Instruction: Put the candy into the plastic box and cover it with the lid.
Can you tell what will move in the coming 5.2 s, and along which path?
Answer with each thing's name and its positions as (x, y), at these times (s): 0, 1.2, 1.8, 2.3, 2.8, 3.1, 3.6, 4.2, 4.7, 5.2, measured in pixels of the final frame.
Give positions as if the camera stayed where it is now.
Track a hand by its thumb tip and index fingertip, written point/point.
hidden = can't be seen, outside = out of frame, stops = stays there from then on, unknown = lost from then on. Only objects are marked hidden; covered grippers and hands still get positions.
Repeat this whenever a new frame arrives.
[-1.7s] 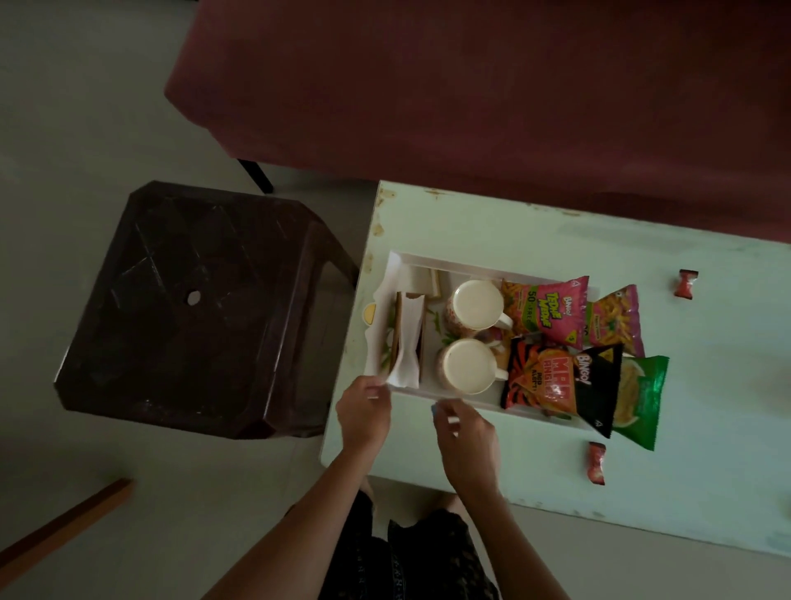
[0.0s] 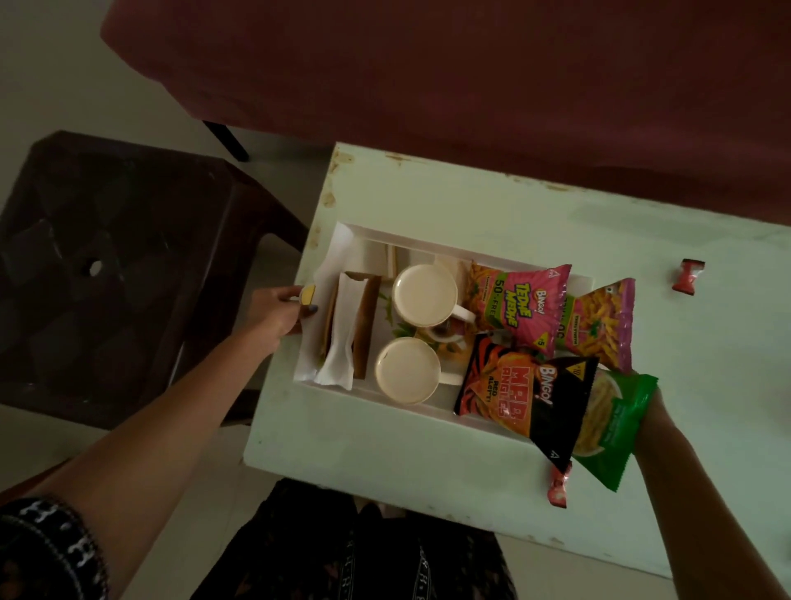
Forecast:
white tray with mugs and snack packets: (455, 336) (651, 402) (638, 397) (651, 399) stops
left hand: (316, 308)/(307, 290) (487, 362)/(473, 339) (484, 359)/(470, 337) (638, 423)/(631, 406) outside outside outside outside outside outside
right hand: (612, 380)/(611, 377) outside outside outside outside outside outside outside outside outside

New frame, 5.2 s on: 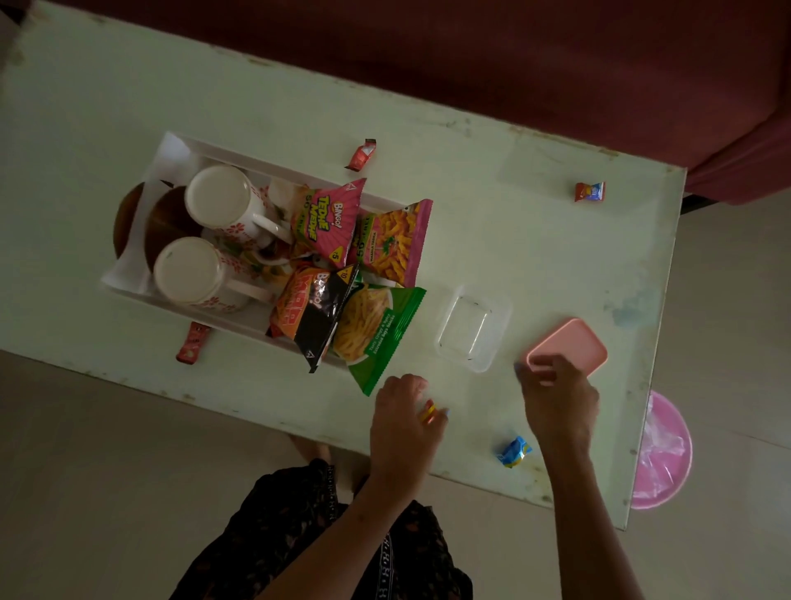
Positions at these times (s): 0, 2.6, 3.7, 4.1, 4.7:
red wrapped candy: (193, 343) (450, 418) (460, 320) (473, 322) (467, 323)
red wrapped candy: (361, 155) (361, 155) (361, 155) (361, 155) (389, 132)
orange wrapped candy: (428, 412) (455, 332) stops
brown and blue wrapped candy: (590, 192) (590, 192) (481, 321) (486, 315) (486, 315)
left hand: (446, 407)/(427, 386) (475, 439)/(479, 406) (476, 309)/(474, 304) (473, 289)/(469, 279) (374, 148)/(370, 134)
right hand: (519, 357)/(532, 358) (526, 235)/(584, 174) (498, 336)/(495, 321) (493, 341)/(487, 315) (486, 337)/(482, 320)

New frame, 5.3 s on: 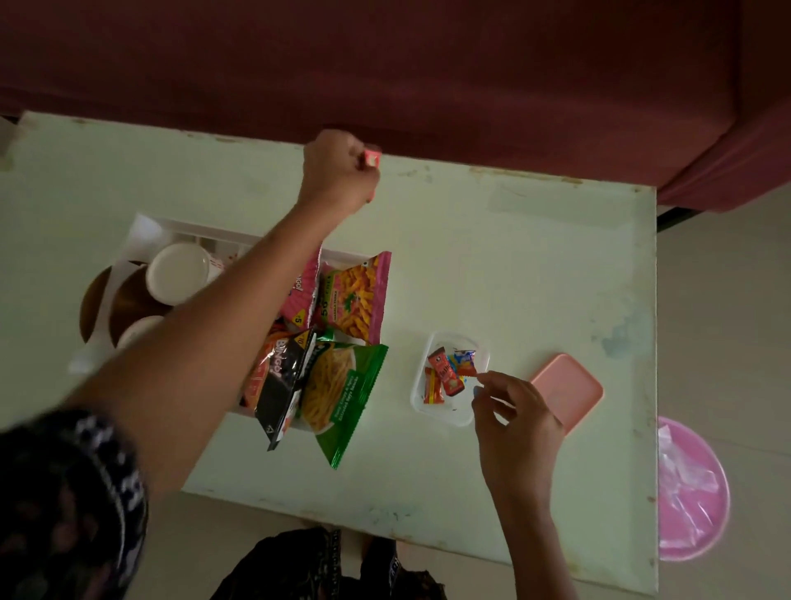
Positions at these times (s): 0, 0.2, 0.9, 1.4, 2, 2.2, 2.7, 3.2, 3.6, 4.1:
pink lid: (564, 393) (564, 393) (552, 393) (479, 433) (444, 433) (444, 438) (446, 437) (444, 437) (449, 426) (413, 359)
clear plastic box: (450, 379) (450, 379) (454, 380) (447, 423) (439, 439) (441, 444) (445, 442) (444, 442) (448, 429) (413, 364)
red wrapped candy: (445, 371) (445, 371) (445, 371) (444, 411) hidden hidden hidden hidden hidden hidden
red wrapped candy: (371, 161) (441, 279) (433, 388) (436, 438) hidden hidden hidden hidden hidden hidden
brown and blue wrapped candy: (465, 362) (465, 362) (465, 362) (458, 399) hidden hidden hidden hidden hidden hidden
left hand: (373, 180)/(375, 176) (441, 299)/(437, 299) (426, 399)/(418, 353) (420, 450)/(420, 413) (422, 482)/(415, 421) (438, 483)/(409, 384) (431, 473)/(417, 378) (431, 471)/(417, 376) (418, 495)/(399, 429) (344, 516)/(359, 494)
right hand: (483, 391)/(478, 373) (496, 389)/(490, 374) (517, 386)/(590, 376) (443, 440)/(510, 400) (409, 453)/(473, 399) (438, 476)/(491, 386) (460, 485)/(475, 385) (459, 482)/(475, 387) (475, 442)/(479, 424) (440, 378)/(443, 362)

